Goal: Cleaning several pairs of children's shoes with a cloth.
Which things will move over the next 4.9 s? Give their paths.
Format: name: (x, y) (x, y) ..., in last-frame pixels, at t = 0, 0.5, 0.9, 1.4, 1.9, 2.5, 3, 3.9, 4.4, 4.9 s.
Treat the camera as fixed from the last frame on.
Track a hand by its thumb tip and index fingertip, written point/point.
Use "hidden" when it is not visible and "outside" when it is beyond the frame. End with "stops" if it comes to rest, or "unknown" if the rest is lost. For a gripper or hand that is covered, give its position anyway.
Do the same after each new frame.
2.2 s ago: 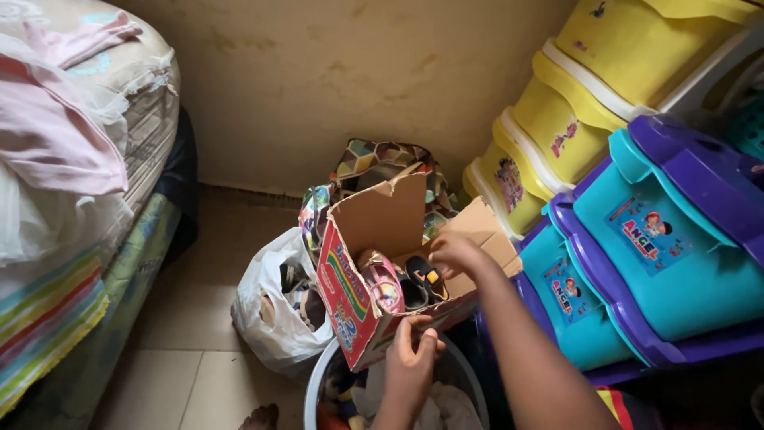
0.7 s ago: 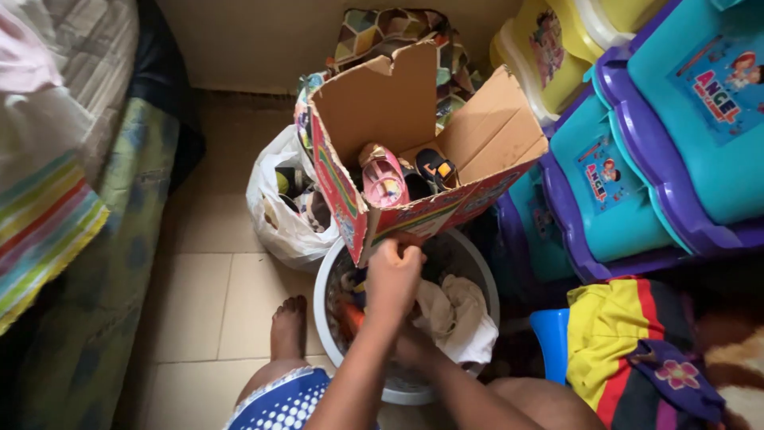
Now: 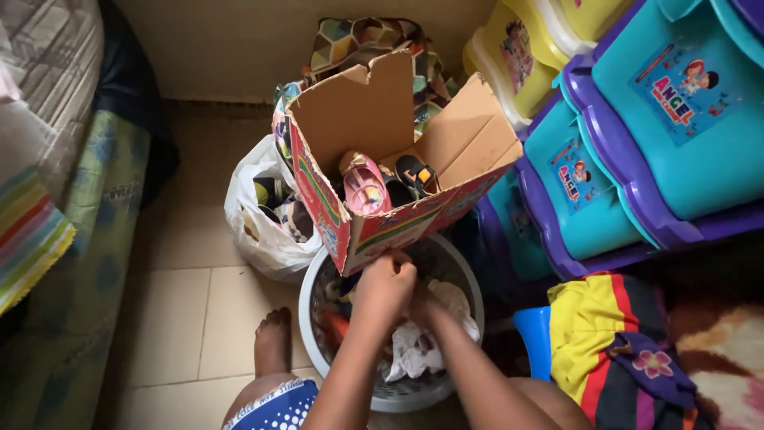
cream canvas shoe with yellow toe: (420, 319) (420, 319) (420, 319) (420, 319) (420, 319) (420, 319) (429, 298) (434, 275) (427, 274) (433, 282)
left hand: (407, 265)/(408, 265) (404, 261)/(402, 259) (402, 270)/(400, 268) (404, 260)/(399, 256) (404, 255)/(395, 258) (413, 277)/(409, 280) (408, 261)/(387, 269) (399, 239)/(438, 239) (389, 240)/(428, 238) (406, 244)/(432, 241)
right hand: (385, 311)/(386, 303) (393, 292)/(394, 295) (511, 234)/(511, 224) unknown

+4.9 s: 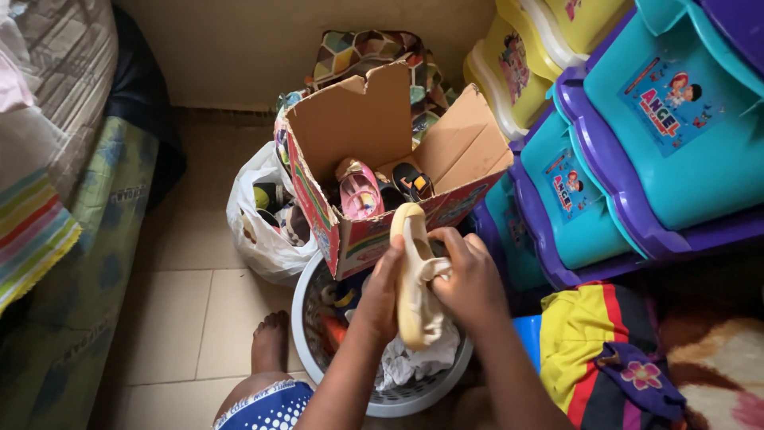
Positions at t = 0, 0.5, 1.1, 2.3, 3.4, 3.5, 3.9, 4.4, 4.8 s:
cream canvas shoe with yellow toe: (417, 277) (425, 286) (404, 272) (373, 261) (389, 273) (393, 272) (384, 266) (420, 252) (412, 277)
left hand: (394, 241)/(421, 240) (397, 249)/(433, 248) (362, 231)/(412, 229) (316, 225)/(383, 218) (335, 226)/(412, 233) (337, 226)/(411, 228) (325, 226)/(398, 227) (432, 256)/(406, 231) (369, 230)/(411, 230)
right hand: (432, 270)/(430, 243) (438, 251)/(447, 247) (432, 277)/(431, 255) (438, 340)/(399, 275) (431, 365)/(420, 353) (441, 365)/(424, 349) (472, 292)/(468, 288) (425, 329)/(419, 313) (440, 306)/(444, 293)

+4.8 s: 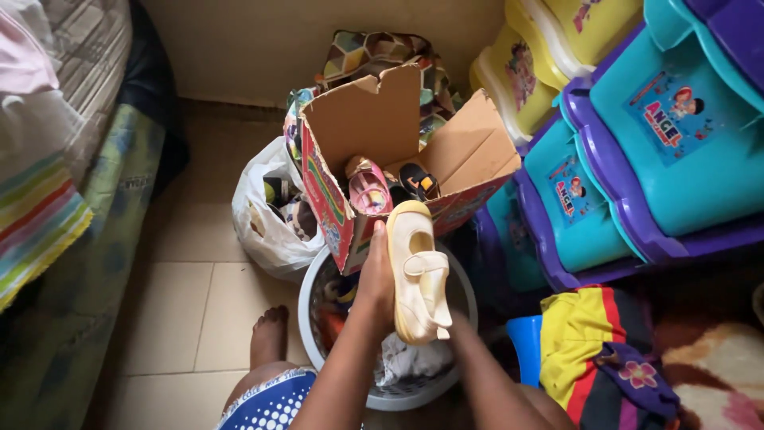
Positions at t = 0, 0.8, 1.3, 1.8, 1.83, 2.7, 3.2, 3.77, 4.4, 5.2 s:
cream canvas shoe with yellow toe: (419, 271) (439, 319) (389, 249) (410, 261) (410, 261) (408, 268) (407, 267) (406, 269) (398, 266) (402, 264)
white cloth: (413, 357) (491, 220) (482, 259) (434, 316) (433, 317) (444, 325) (443, 320) (450, 320) (459, 303) (456, 297)
left hand: (377, 225)/(418, 226) (432, 248)/(461, 256) (335, 217)/(392, 198) (364, 229)/(407, 215) (364, 228)/(408, 214) (401, 238)/(407, 209) (392, 236)/(415, 220) (377, 234)/(417, 227) (349, 226)/(407, 218) (373, 227)/(402, 214)
right hand: (439, 304)/(444, 292) (462, 236)/(471, 221) (461, 241)/(466, 200) (420, 284)/(414, 239) (420, 283)/(417, 232) (419, 298)/(419, 272) (412, 285)/(414, 274) (415, 270)/(414, 273) (462, 247)/(448, 249) (435, 262)/(431, 258)

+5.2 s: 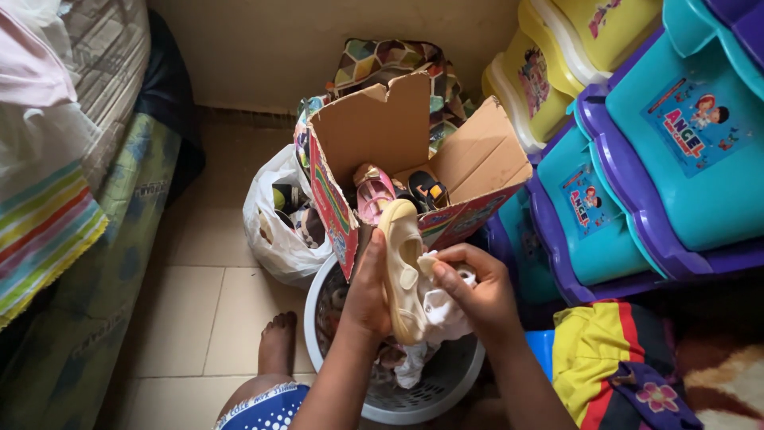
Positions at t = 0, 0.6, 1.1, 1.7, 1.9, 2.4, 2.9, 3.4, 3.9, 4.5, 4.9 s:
cream canvas shoe with yellow toe: (403, 271) (405, 273) (406, 272) (405, 272) (405, 271) (405, 271) (400, 267) (387, 258) (402, 274) (411, 252) (403, 272)
white cloth: (443, 311) (436, 316) (435, 316) (434, 313) (437, 312) (432, 320) (418, 347) (411, 357) (448, 333) (441, 361) (447, 296)
left hand: (374, 233)/(405, 221) (377, 234)/(407, 221) (376, 233)/(409, 224) (371, 231)/(411, 229) (372, 231)/(412, 229) (373, 231)/(412, 229) (366, 231)/(412, 233) (349, 226)/(398, 221) (366, 232)/(413, 231) (400, 243)/(406, 215) (363, 234)/(408, 226)
right hand: (437, 270)/(433, 266) (432, 269)/(429, 269) (424, 271)/(422, 270) (426, 269)/(421, 268) (431, 266)/(427, 265) (416, 276)/(416, 271) (405, 290)/(407, 278) (394, 306)/(380, 282) (444, 270)/(431, 257) (425, 313)/(406, 284) (458, 268)/(459, 228)

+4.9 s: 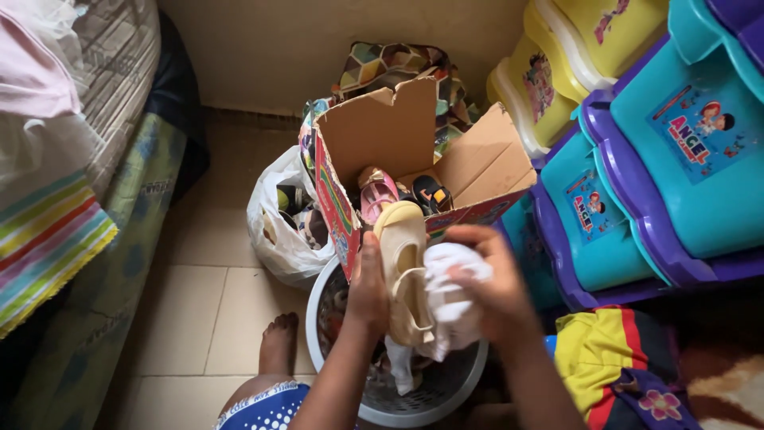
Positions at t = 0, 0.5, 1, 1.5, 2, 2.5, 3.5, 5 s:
cream canvas shoe with yellow toe: (405, 274) (368, 254) (368, 254) (423, 214) (441, 150) (428, 186) stops
white cloth: (449, 299) (430, 322) (421, 359) (431, 330) (458, 267) (448, 260) (437, 366) (451, 364)
left hand: (365, 235)/(410, 227) (309, 224)/(368, 199) (312, 223)/(369, 205) (358, 232)/(369, 202) (373, 242)/(370, 234) (390, 242)/(392, 244) (318, 237)/(342, 238) (424, 249)/(416, 239)
right hand: (460, 271)/(462, 230) (448, 280)/(442, 268) (403, 333)/(401, 311) (436, 297)/(449, 276) (455, 183)/(471, 165) (442, 185)/(453, 160) (446, 368)/(441, 348) (470, 324)/(467, 305)

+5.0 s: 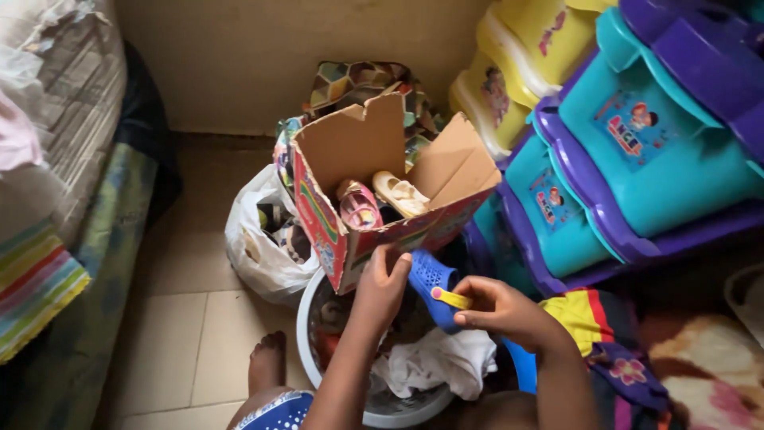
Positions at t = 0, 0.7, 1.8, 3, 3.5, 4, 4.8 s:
white cloth: (439, 362) (427, 361) (422, 261) (453, 291) (444, 312) (434, 316) (434, 317)
blue clog with yellow strap: (436, 289) (414, 268) (407, 284) (413, 279) (406, 277) (409, 268) (411, 267)
left hand: (405, 256)/(396, 247) (379, 243)/(419, 244) (382, 255)/(402, 256) (382, 250)/(410, 254) (382, 255)/(402, 256) (393, 255)/(395, 248) (398, 256)/(397, 246)
right hand: (454, 322)/(450, 305) (443, 356)/(440, 330) (425, 276)/(443, 249) (455, 270)/(449, 248) (421, 293)/(427, 268) (415, 292)/(419, 262) (416, 294)/(420, 265)

